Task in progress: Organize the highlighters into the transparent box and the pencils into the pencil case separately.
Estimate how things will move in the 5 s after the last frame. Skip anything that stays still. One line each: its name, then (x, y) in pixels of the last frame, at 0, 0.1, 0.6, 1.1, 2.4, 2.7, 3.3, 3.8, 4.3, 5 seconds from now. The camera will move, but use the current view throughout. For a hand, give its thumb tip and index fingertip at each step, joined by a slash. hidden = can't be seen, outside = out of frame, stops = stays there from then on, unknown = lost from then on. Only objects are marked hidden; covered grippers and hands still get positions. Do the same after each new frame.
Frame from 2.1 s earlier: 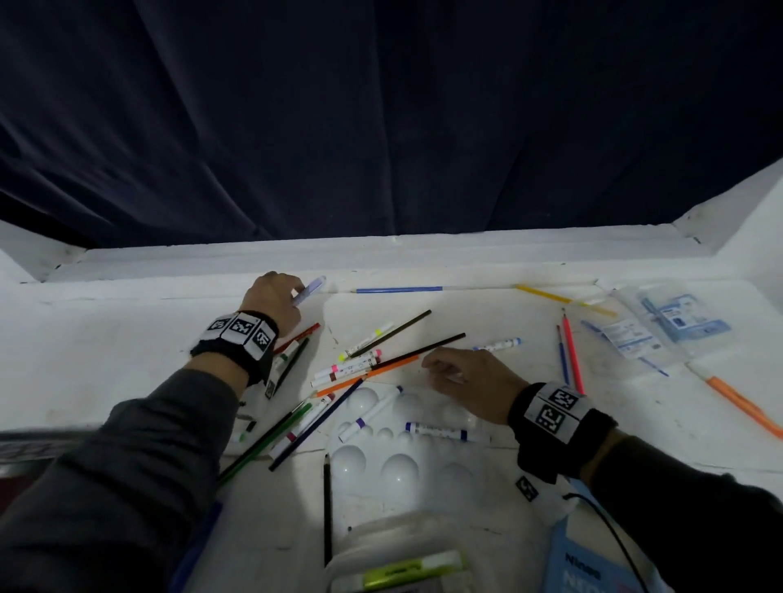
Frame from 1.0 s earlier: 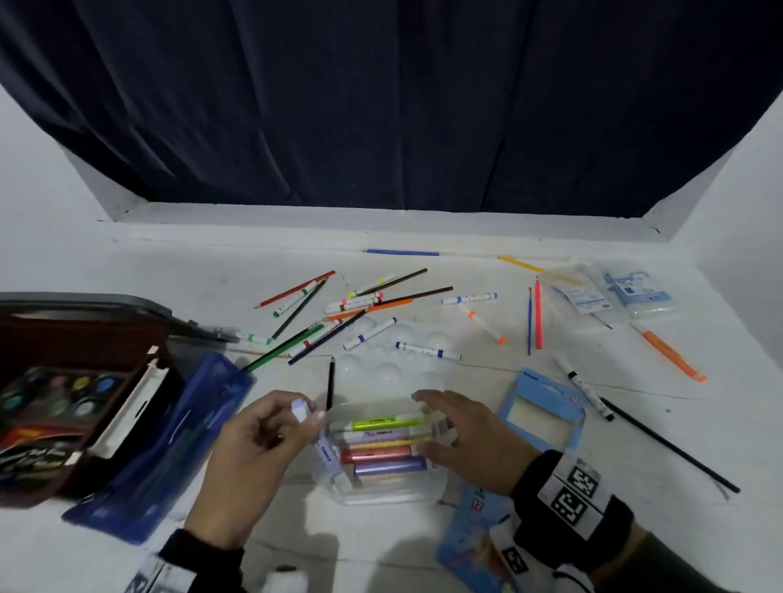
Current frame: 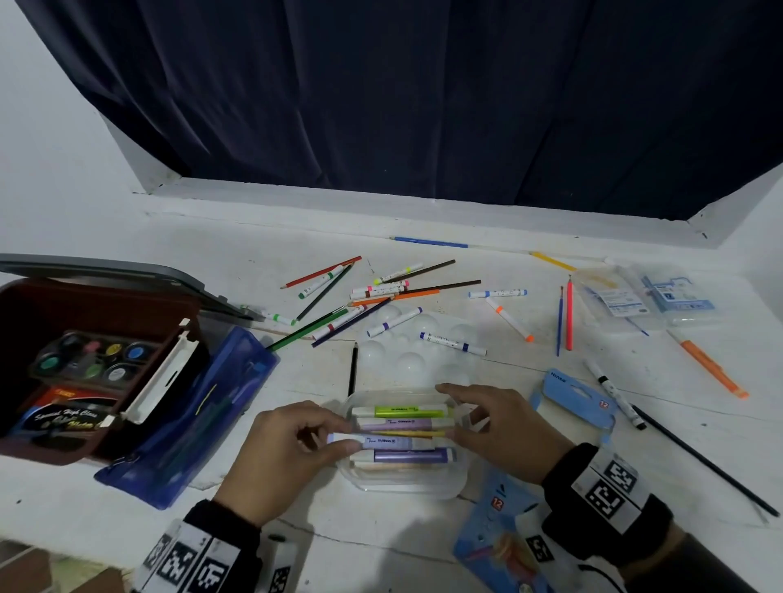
pale blue highlighter: (382, 441) (384, 436) (380, 407) hidden (323, 400) stops
clear tub of highlighters: (401, 443) (401, 443) (401, 443) (401, 443) (393, 446) (352, 443) (332, 415) (330, 415) (323, 405) (316, 401)
left hand: (357, 451)/(357, 434) (357, 446)/(355, 426) (379, 384)/(389, 353) (447, 430)/(467, 428) (336, 435)/(355, 430) (290, 432)/(316, 427) (298, 355)/(309, 343) (275, 378)/(292, 367) (284, 388)/(293, 373) (528, 429)/(551, 421)
right hand: (444, 425)/(435, 379) (446, 424)/(435, 381) (445, 419)/(433, 381) (460, 409)/(441, 388) (456, 416)/(443, 411) (410, 412)/(402, 413) (390, 393)/(385, 397) (390, 394)/(392, 402) (376, 396)/(381, 401) (596, 451)/(589, 441)

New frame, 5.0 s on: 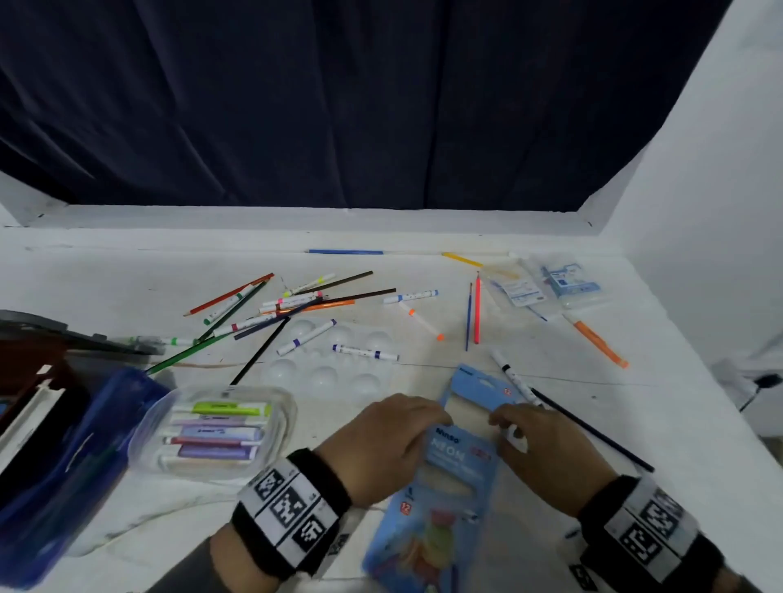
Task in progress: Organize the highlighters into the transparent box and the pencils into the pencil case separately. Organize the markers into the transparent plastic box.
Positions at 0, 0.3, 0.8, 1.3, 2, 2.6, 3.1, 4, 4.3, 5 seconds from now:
blue coloured-pencil carton: (443, 489) (457, 493) (464, 484) (457, 463) stops
neon red pencil: (477, 308) (477, 308) (477, 308) (477, 308) (482, 285) (438, 303) (418, 356) (447, 351) (443, 352) (428, 381)
black pencil: (592, 429) (592, 429) (592, 429) (559, 383) (571, 381) (510, 381) (473, 370) (455, 384) (452, 389) (448, 391)
left hand: (424, 429)/(449, 417) (444, 419)/(452, 407) (466, 398)/(474, 391) (490, 321)/(488, 316) (482, 325)/(487, 320) (441, 340)/(450, 330) (424, 375)/(427, 383) (437, 373)/(431, 376) (450, 367)/(438, 370) (436, 419)/(425, 380)
right hand: (495, 439)/(489, 430) (488, 434)/(479, 424) (560, 401)/(556, 387) (562, 391)/(567, 394) (560, 356)/(565, 358) (517, 354)/(511, 335) (483, 346)/(486, 341) (455, 365)/(458, 355) (442, 368)/(457, 362) (451, 370)/(459, 367)

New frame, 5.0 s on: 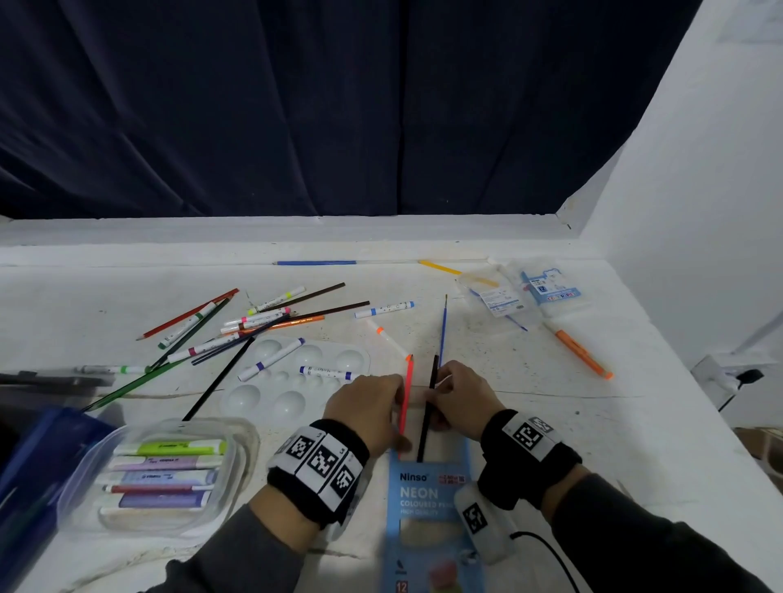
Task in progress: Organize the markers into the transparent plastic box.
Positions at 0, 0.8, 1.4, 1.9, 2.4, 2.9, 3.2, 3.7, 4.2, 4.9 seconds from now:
blue coloured-pencil carton: (431, 499) (433, 532) (435, 535) (431, 546) (501, 509) (503, 500) (496, 465) stops
neon red pencil: (405, 401) (398, 406) (397, 400) (399, 413) (475, 381) stops
black pencil: (428, 408) (404, 406) (402, 416) (471, 429) stops
clear hinged marker case: (525, 293) (525, 293) (525, 293) (525, 293) (525, 293) (525, 293) (525, 293) (520, 285) (521, 258) (385, 402)
left hand: (411, 446)/(400, 403) (402, 464)/(406, 409) (404, 466)/(400, 421) (408, 492)/(404, 437) (453, 442)/(439, 424) (519, 331)/(512, 300) (514, 336)/(512, 294) (494, 312)/(507, 284) (478, 218)/(477, 236) (319, 403)/(340, 378)
right hand: (428, 391)/(436, 386) (408, 441)/(406, 424) (413, 458)/(400, 464) (443, 479)/(428, 447) (515, 465)/(494, 434) (558, 434)/(528, 416) (563, 381)/(553, 368) (563, 347)/(569, 324) (557, 307)/(581, 282) (445, 383)/(452, 377)

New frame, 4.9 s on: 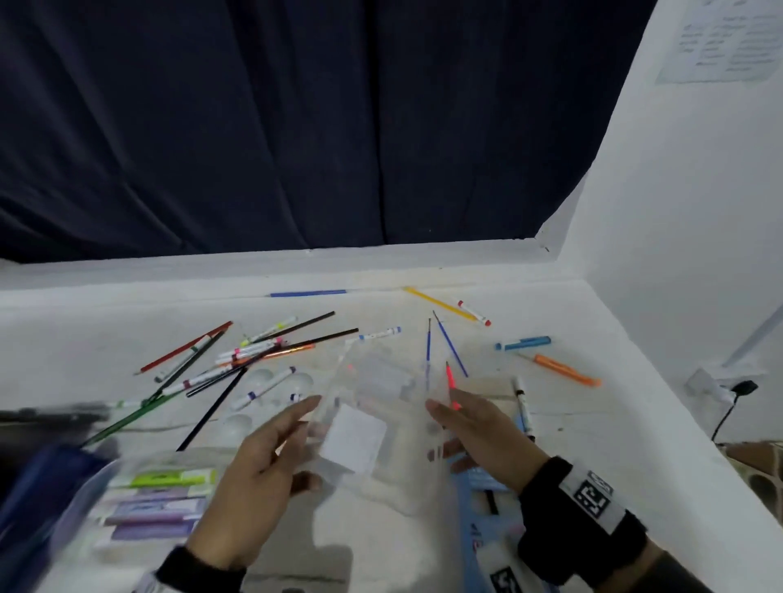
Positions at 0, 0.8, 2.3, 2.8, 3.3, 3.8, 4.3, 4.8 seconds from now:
clear hinged marker case: (373, 425) (366, 572) (338, 546) stops
white marker with dark blue band: (328, 400) (328, 400) hidden (340, 400) (336, 392) (374, 500) (398, 568) (406, 569)
white marker with red band: (475, 313) (475, 313) (470, 306) (458, 301) (457, 368) (430, 550) (421, 567) (420, 569)
left hand: (304, 427)/(323, 403) outside (341, 390)/(342, 377) (344, 389)/(347, 382) (343, 378)/(341, 345) (385, 521)/(378, 504) (404, 551)/(394, 515) outside/(401, 505)
right hand: (425, 404)/(435, 398) (390, 484)/(344, 473) (469, 315)/(464, 301) (468, 312)/(469, 316) (458, 386)/(454, 347) (416, 544)/(402, 489) (410, 573)/(395, 499) outside/(405, 523)

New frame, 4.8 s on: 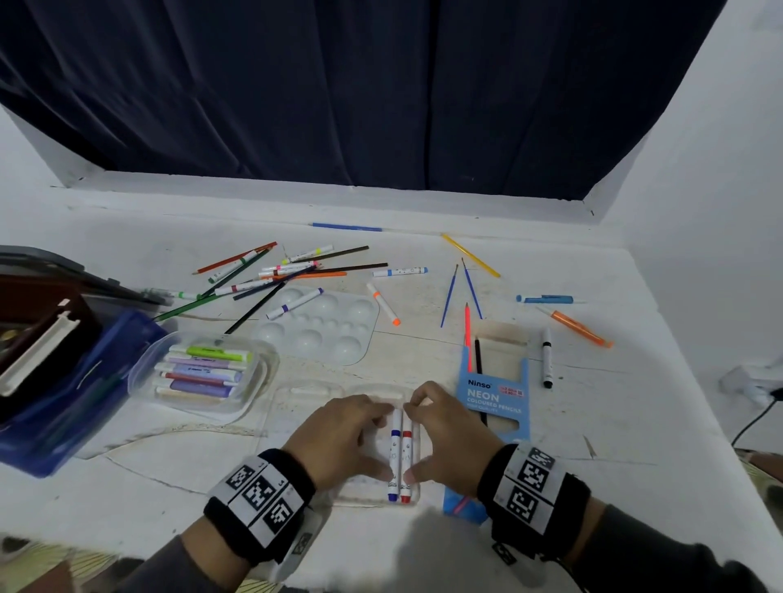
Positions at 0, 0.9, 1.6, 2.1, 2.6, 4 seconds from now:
white marker with black band: (547, 358) (547, 358) (547, 358) (548, 327) (512, 333) (388, 458)
white marker with orange band: (383, 303) (383, 303) (383, 303) (383, 303) (380, 313) (376, 457)
left hand: (399, 477)/(400, 408) (393, 478)/(393, 419) (394, 480)/(390, 417) (414, 405)/(392, 386) (390, 306)/(383, 297) (373, 469)/(382, 410)
right hand: (395, 475)/(400, 421) (398, 475)/(399, 407) (545, 353)/(566, 359) (541, 329)/(551, 333) (506, 331)/(516, 338) (364, 463)/(380, 411)

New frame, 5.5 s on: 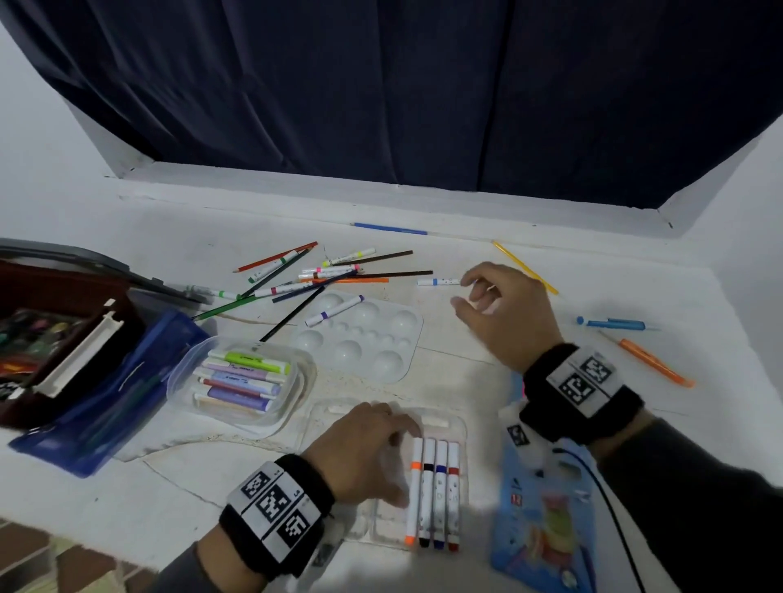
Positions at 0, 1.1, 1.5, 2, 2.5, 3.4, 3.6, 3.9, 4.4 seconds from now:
white marker with light blue band: (442, 282) (469, 274) (477, 307) (456, 404) (401, 492) (400, 492) (400, 492) (401, 493) (415, 494)
white marker with purple band: (334, 311) (337, 308) (355, 291) (346, 358) (382, 484) (386, 490) (386, 491) (387, 492) (400, 519)
left hand: (415, 497)/(425, 434) (349, 305)/(337, 297) (348, 297)/(339, 295) (369, 356)/(353, 366) (410, 455)/(363, 470) (390, 515)/(397, 430) (390, 515)/(401, 432) (388, 515)/(400, 439) (501, 355)/(475, 348)
right hand: (454, 302)/(463, 291) (466, 285)/(475, 288) (474, 318)/(479, 323) (451, 414)/(463, 360) (400, 492)/(406, 440) (390, 510)/(402, 439) (389, 516)/(398, 447) (391, 516)/(403, 448) (539, 369)/(561, 361)

